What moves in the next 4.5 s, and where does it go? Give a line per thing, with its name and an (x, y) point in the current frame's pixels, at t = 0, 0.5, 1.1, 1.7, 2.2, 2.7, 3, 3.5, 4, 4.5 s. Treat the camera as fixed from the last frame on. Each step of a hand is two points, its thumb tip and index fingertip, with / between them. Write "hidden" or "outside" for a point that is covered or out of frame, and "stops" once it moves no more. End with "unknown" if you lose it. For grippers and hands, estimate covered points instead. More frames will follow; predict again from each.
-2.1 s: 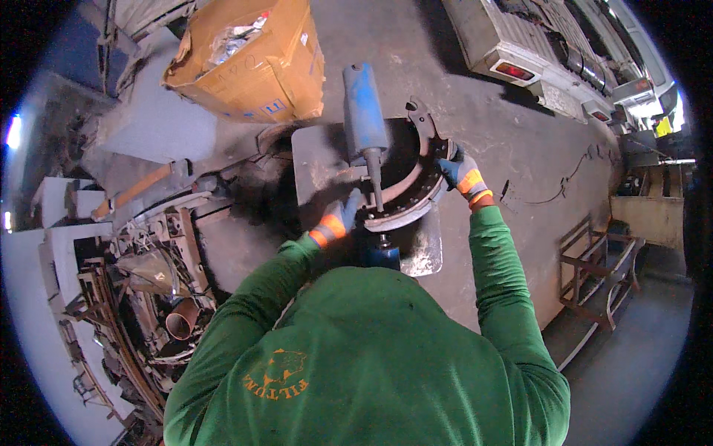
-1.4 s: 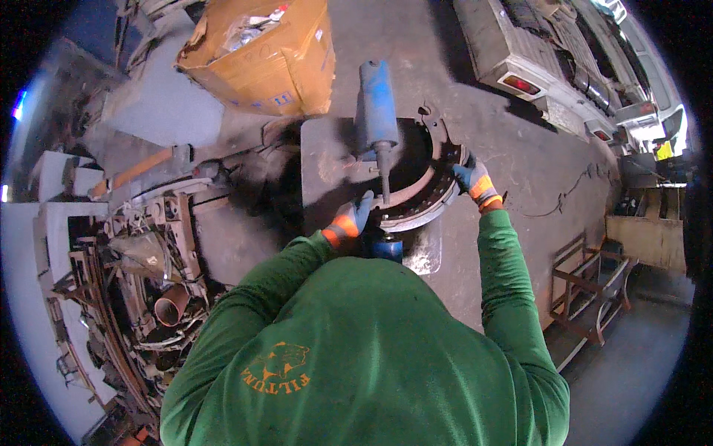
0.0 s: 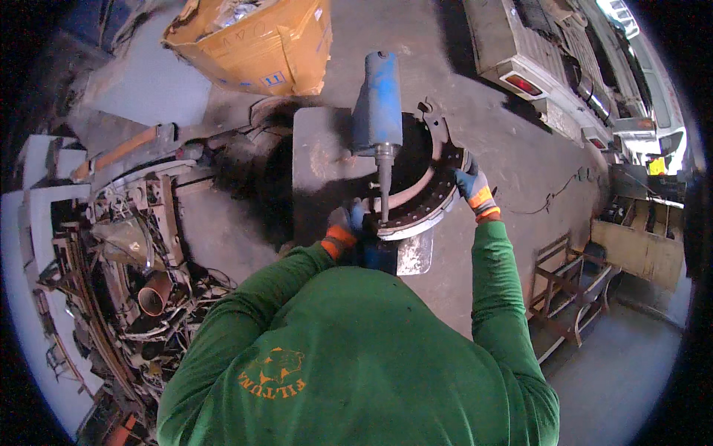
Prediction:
curved metal brake shoe: (435, 196) (436, 197) (445, 202) (448, 193) (446, 195) (441, 202) (443, 204) (445, 206) (442, 206) (419, 212)
left hand: (365, 207)/(359, 208) (362, 212)/(359, 210) (371, 205)/(366, 207) (374, 198)/(371, 206) (372, 206)/(371, 210) (369, 208)/(372, 210) (373, 210)/(373, 207) (376, 214)/(374, 199) (375, 213)/(374, 203) (341, 193)/(341, 204)
right hand: (453, 169)/(456, 153) (459, 138)/(434, 137) (468, 151)/(458, 141) (471, 148)/(461, 141) (465, 151)/(457, 141) (464, 152)/(458, 146) (466, 154)/(460, 148) (470, 155)/(464, 148) (463, 153)/(457, 146) (456, 164)/(447, 155)

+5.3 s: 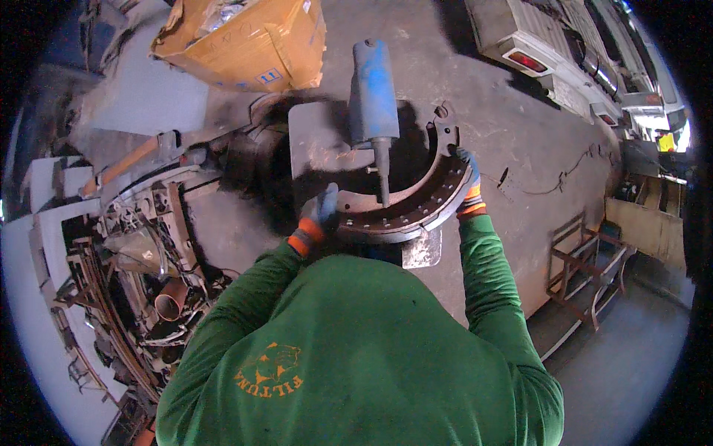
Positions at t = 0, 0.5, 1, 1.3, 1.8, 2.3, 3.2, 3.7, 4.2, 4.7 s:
curved metal brake shoe: (418, 210) (420, 212) (418, 212) (420, 211) (421, 208) (405, 215) (404, 215) (407, 218) (401, 211) (373, 214)
left hand: (334, 192)/(335, 197) (340, 185)/(341, 193) (338, 183)/(341, 194) (340, 186)/(341, 195) (338, 190)/(340, 198) (333, 180)/(332, 183) (329, 179)/(329, 179) (332, 180)/(332, 181) (323, 176)/(323, 180) (302, 170)/(314, 165)
right hand: (459, 160)/(452, 151) (466, 166)/(457, 155) (465, 164)/(457, 153) (467, 164)/(458, 154) (458, 146)/(448, 131) (463, 171)/(453, 155) (464, 165)/(449, 153) (461, 163)/(448, 152) (453, 148)/(442, 136) (449, 177)/(444, 166)

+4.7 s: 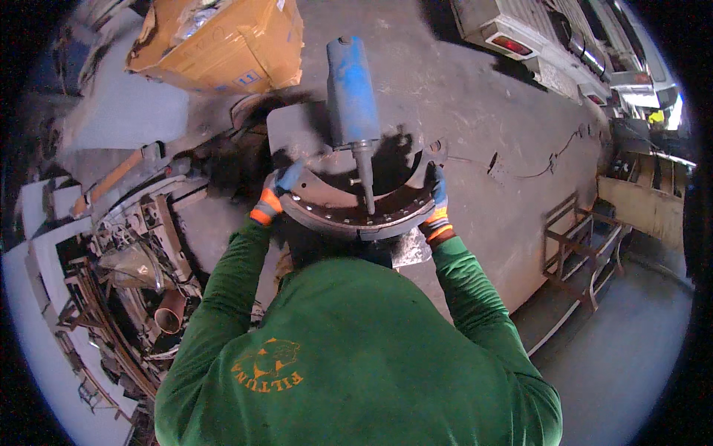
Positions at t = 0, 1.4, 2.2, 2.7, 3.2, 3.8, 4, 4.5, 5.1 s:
left hand: (285, 175)/(296, 169) (284, 165)/(294, 166) (294, 165)/(298, 165) (288, 172)/(295, 168) (292, 169)/(299, 174) (296, 176)/(300, 171) (297, 183)/(302, 177) (282, 165)/(292, 163) (284, 160)/(295, 157)

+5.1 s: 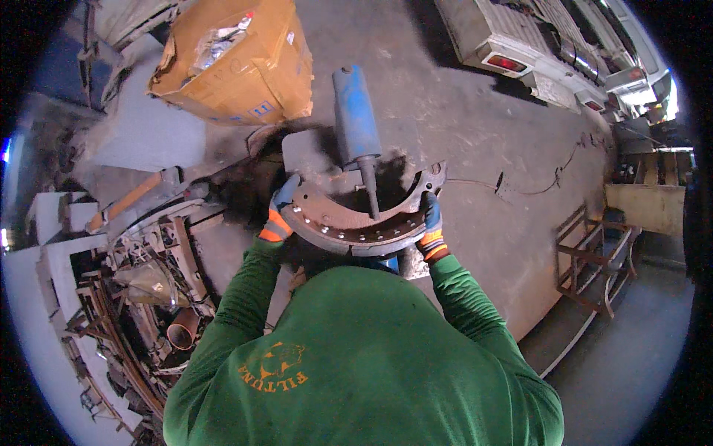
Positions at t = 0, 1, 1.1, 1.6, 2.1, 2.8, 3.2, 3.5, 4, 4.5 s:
curved metal brake shoe: (353, 231) (351, 234) (352, 235) (353, 241) (332, 234) (329, 224) (330, 226) (330, 229) (331, 231) (332, 238)
left hand: (293, 180)/(303, 177) (292, 186)/(300, 178) (291, 187)/(301, 178) (279, 198)/(298, 191) (271, 181)/(289, 180) (295, 182)/(295, 173) (297, 185)/(291, 174) (291, 186)/(294, 178) (271, 186)/(287, 180) (273, 194)/(291, 186)
right hand: (427, 199)/(419, 191) (429, 194)/(418, 187) (431, 194)/(419, 187) (442, 177)/(433, 169) (438, 187)/(425, 180) (440, 191)/(419, 190) (439, 187)/(423, 186) (439, 185)/(423, 181) stops

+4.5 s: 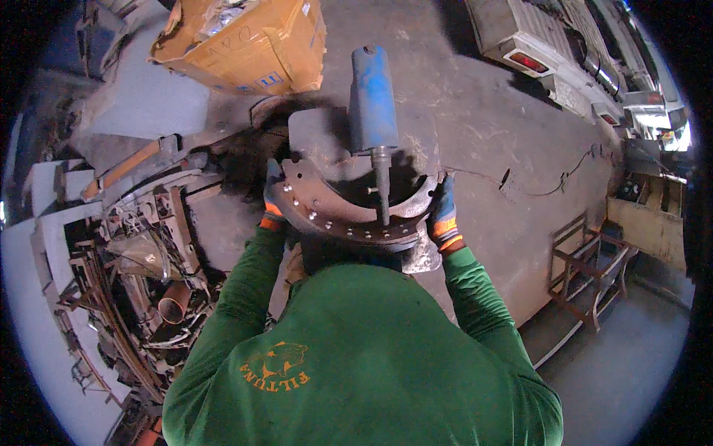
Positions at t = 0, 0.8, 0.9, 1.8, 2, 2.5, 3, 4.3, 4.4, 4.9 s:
curved metal brake shoe: (332, 224) (311, 209) (310, 207) (310, 208) (310, 209) (309, 207) (310, 209) (311, 214) (311, 215) (340, 214)
right hand: (450, 178)/(436, 171) (434, 186)/(417, 182) (432, 184)/(415, 183) (432, 191)/(419, 185) (432, 192)/(418, 185) (430, 189)/(409, 188) (430, 193)/(417, 185) (433, 195)/(417, 190) (434, 194)/(416, 190) (440, 177)/(427, 172)

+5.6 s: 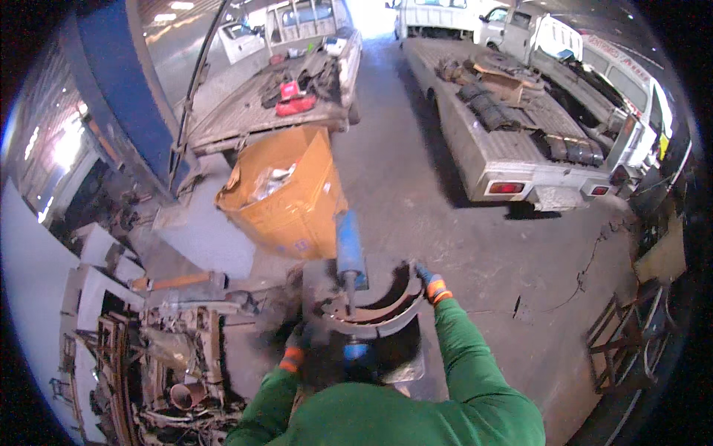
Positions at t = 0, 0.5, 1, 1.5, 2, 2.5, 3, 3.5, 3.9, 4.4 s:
curved metal brake shoe: (380, 318) (371, 312) (359, 293) hidden hidden hidden hidden hidden hidden (568, 244)
left hand: (311, 349)/(315, 337) (284, 405)/(280, 398) (305, 445)/(307, 442) outside outside/(448, 443) outside (408, 430)/(395, 430) (423, 354)/(414, 350) (466, 250)/(459, 256) (434, 265)/(427, 269)
right hand: (416, 267)/(415, 272) (390, 270)/(394, 259) (391, 286)/(393, 281) unknown

